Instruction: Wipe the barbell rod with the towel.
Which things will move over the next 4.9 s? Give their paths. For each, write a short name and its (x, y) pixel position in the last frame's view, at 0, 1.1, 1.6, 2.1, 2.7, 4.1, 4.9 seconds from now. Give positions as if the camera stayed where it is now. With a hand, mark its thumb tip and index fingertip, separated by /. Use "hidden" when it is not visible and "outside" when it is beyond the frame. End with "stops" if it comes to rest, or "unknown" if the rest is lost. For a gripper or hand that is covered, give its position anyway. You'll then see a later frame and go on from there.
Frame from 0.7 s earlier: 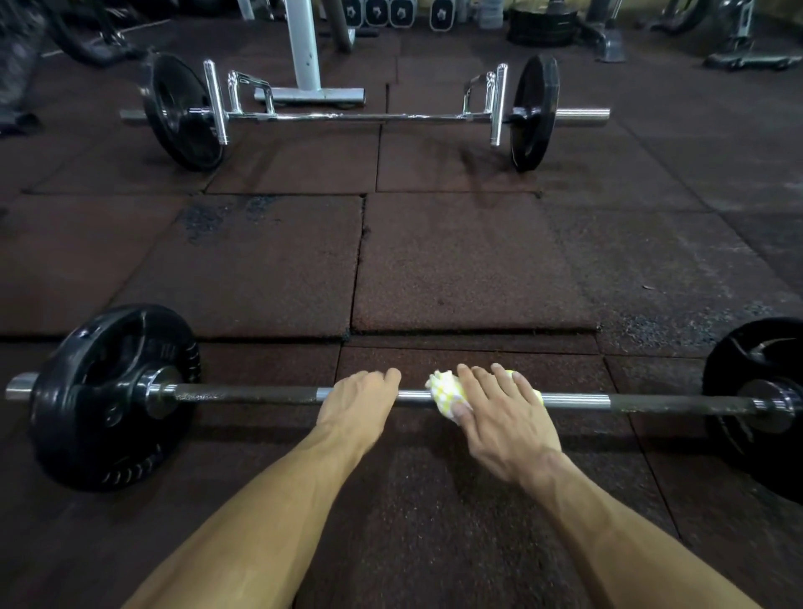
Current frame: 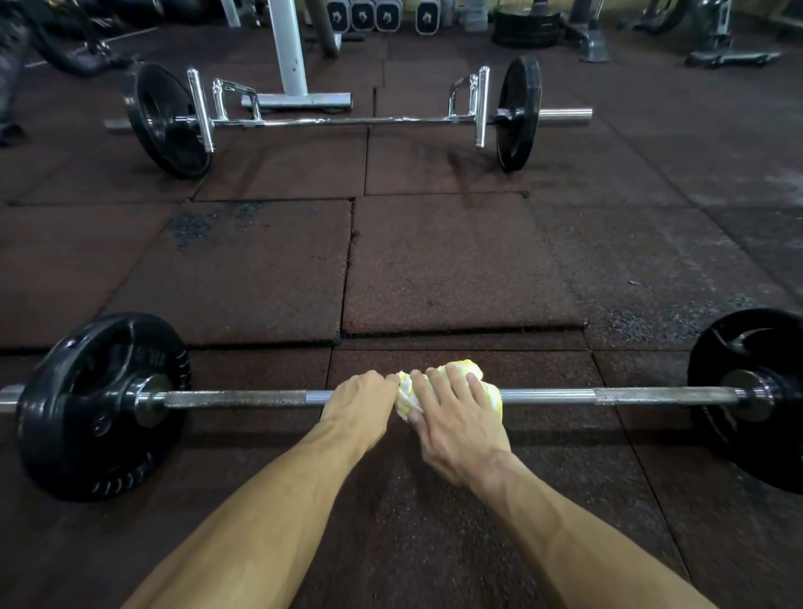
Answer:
yellow and white checked towel: (449, 389) (442, 398) (450, 401) (453, 400) (440, 377) (431, 380) (434, 367)
left hand: (372, 401)/(386, 386) (435, 417)/(434, 376) (446, 395)/(420, 397) (450, 421)/(415, 396) (426, 394)/(410, 385) (413, 360)/(415, 345) (408, 358)/(404, 332)
right hand: (417, 412)/(422, 376) (445, 382)/(442, 384) (452, 361)/(482, 343) (481, 397)/(491, 385) (443, 343)/(434, 331) (436, 378)/(439, 350) (451, 367)/(450, 354)

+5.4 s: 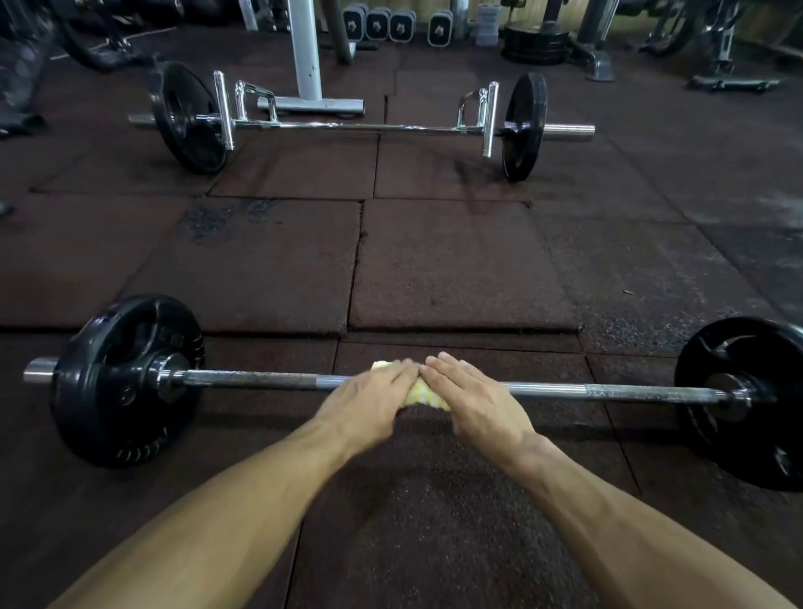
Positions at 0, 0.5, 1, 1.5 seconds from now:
yellow and white checked towel: (418, 387) (417, 440) (419, 512) (419, 512)
left hand: (382, 401)/(416, 368) (385, 455)/(414, 425) (388, 534)/(420, 494) (376, 549)/(416, 496)
right hand: (466, 401)/(430, 370) (452, 456)/(427, 440) (457, 562)/(433, 506) (444, 562)/(435, 511)

